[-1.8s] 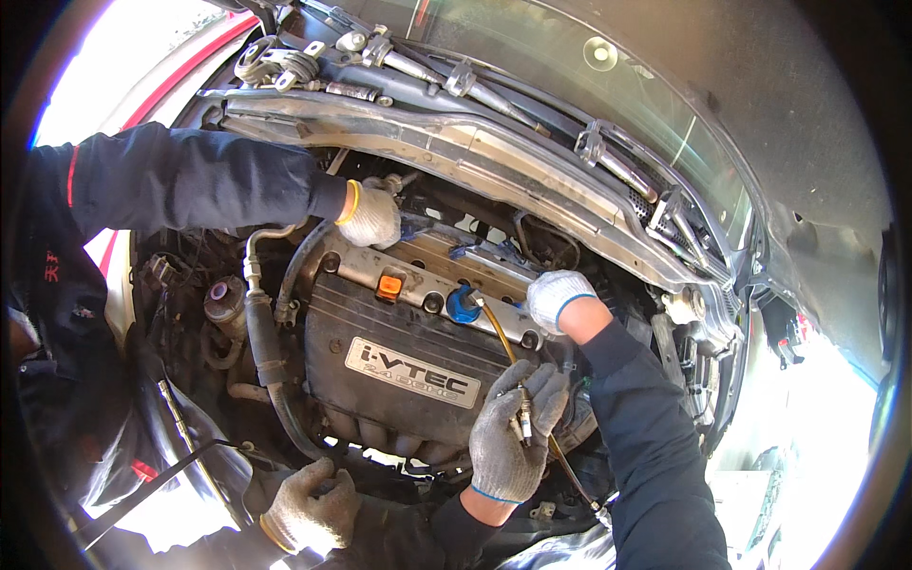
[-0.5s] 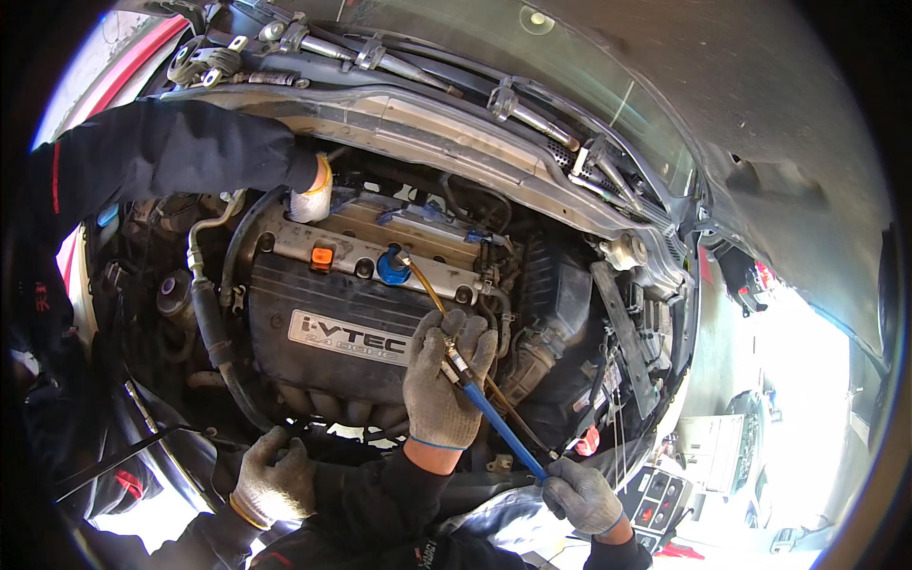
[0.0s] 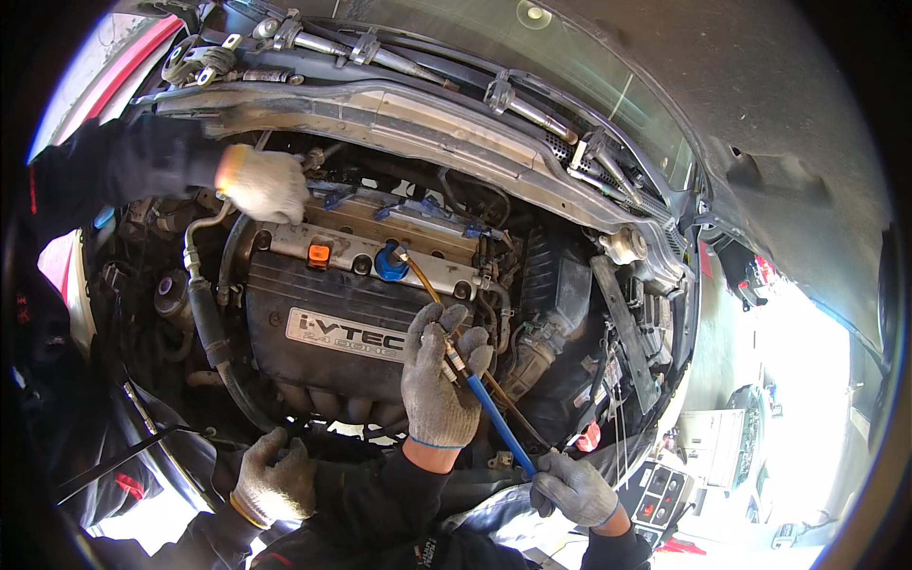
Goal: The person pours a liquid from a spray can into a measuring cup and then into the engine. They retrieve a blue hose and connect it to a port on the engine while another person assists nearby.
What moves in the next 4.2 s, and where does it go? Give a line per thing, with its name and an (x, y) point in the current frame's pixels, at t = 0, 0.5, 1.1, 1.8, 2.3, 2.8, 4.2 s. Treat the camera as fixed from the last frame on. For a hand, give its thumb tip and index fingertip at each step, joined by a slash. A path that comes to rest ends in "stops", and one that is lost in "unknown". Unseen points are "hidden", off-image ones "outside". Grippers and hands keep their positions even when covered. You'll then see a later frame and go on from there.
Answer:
blue rubber hose: (502, 426) (509, 436) (506, 413) (493, 225) (461, 204) (447, 207) (408, 231)
spark plug: (456, 361) (470, 364) (466, 350) (404, 242) hidden hidden hidden
left hand: (430, 327)/(435, 307) (459, 335)/(465, 319) (452, 334)/(457, 315) (427, 338)/(445, 321) (425, 342)/(452, 322) (411, 346)/(430, 323) (415, 341)/(445, 316)
right hand: (539, 476)/(535, 481) (487, 411)/(493, 412) (483, 385)/(493, 384) (435, 231)/(435, 227) (408, 232)/(407, 229) (404, 236)/(400, 234) (407, 211)/(410, 210)

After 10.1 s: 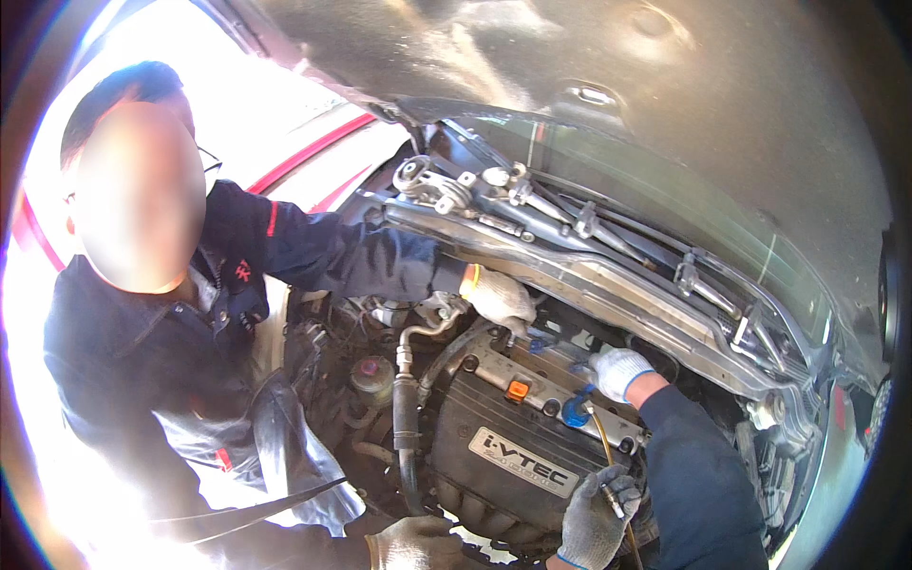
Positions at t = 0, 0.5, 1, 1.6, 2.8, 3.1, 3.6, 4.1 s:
blue rubber hose: (587, 389) hidden hidden (683, 315) outside (620, 568) (617, 524) (604, 382)
spark plug: (613, 500) (615, 501) (610, 500) (608, 492) (613, 508) (616, 512) (609, 495) (570, 372)
right hand: (589, 376)/(596, 374) (590, 385)/(596, 381) (604, 397)/(606, 397) (741, 342)/(757, 341) outside outside (611, 532)/(619, 539) (611, 392)/(614, 383)

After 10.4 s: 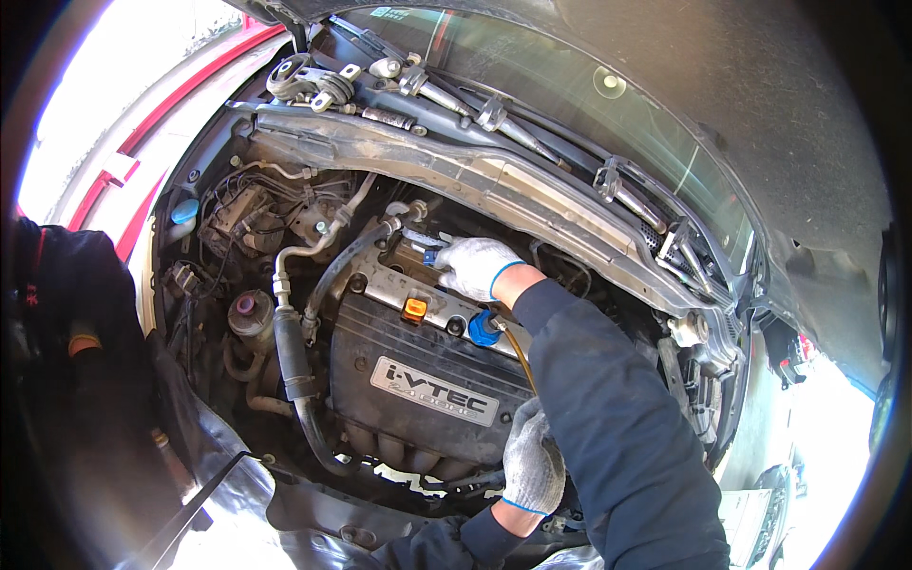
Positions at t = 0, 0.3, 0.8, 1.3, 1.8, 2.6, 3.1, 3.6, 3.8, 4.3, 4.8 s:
blue rubber hose: (446, 283) (445, 283) (444, 282) (448, 279) (450, 282) hidden hidden (449, 243) (430, 253) (406, 257) (404, 259)
left hand: (543, 415)/(547, 400) (543, 416)/(546, 401) (537, 414)/(539, 399) (536, 414)/(537, 399) (537, 414)/(538, 400) (538, 416)/(538, 401) (530, 410)/(531, 399) (536, 411)/(536, 399) (538, 417)/(540, 403) (540, 420)/(543, 403) (526, 430)/(556, 414)
right hand: (441, 273)/(445, 266) (443, 270)/(444, 265) (448, 267)/(449, 265) (451, 269)/(451, 265) (454, 269)/(461, 265) (448, 282)/(452, 284) (460, 303)/(467, 301) (482, 245)/(497, 245) (459, 250)/(467, 252) (412, 235)/(419, 232) (399, 253)/(404, 253)

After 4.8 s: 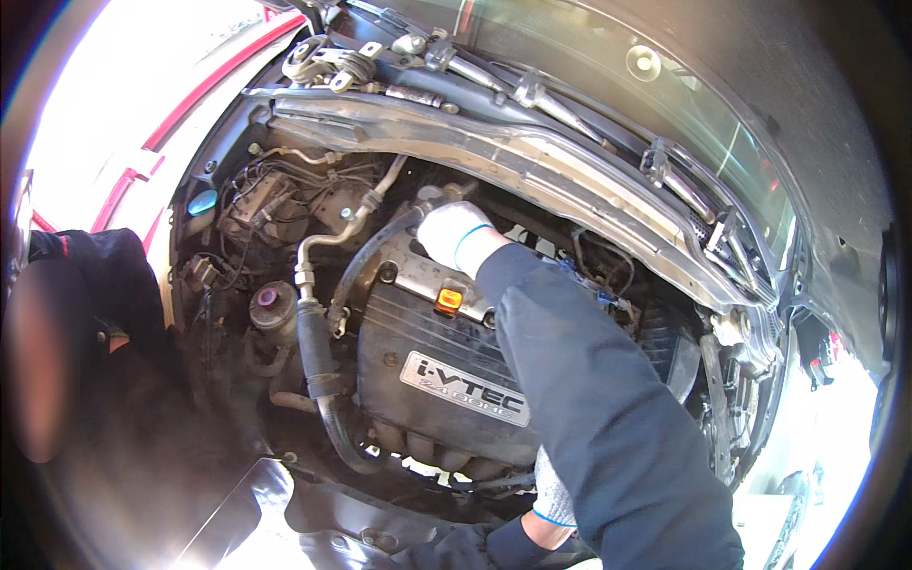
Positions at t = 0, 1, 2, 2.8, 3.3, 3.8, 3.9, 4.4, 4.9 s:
blue rubber hose: (437, 246) (433, 250) hidden hidden (638, 503) outside outside outside outside
left hand: (562, 430)/(594, 415) (558, 415)/(594, 402) (559, 426)/(587, 410) (569, 417)/(579, 402) (597, 404)/(603, 391) outside outside outside outside
right hand: (432, 240)/(438, 240) (430, 236)/(429, 237) (433, 236)/(437, 230) (444, 258)/(459, 263) (670, 553)/(662, 549) outside outside outside outside

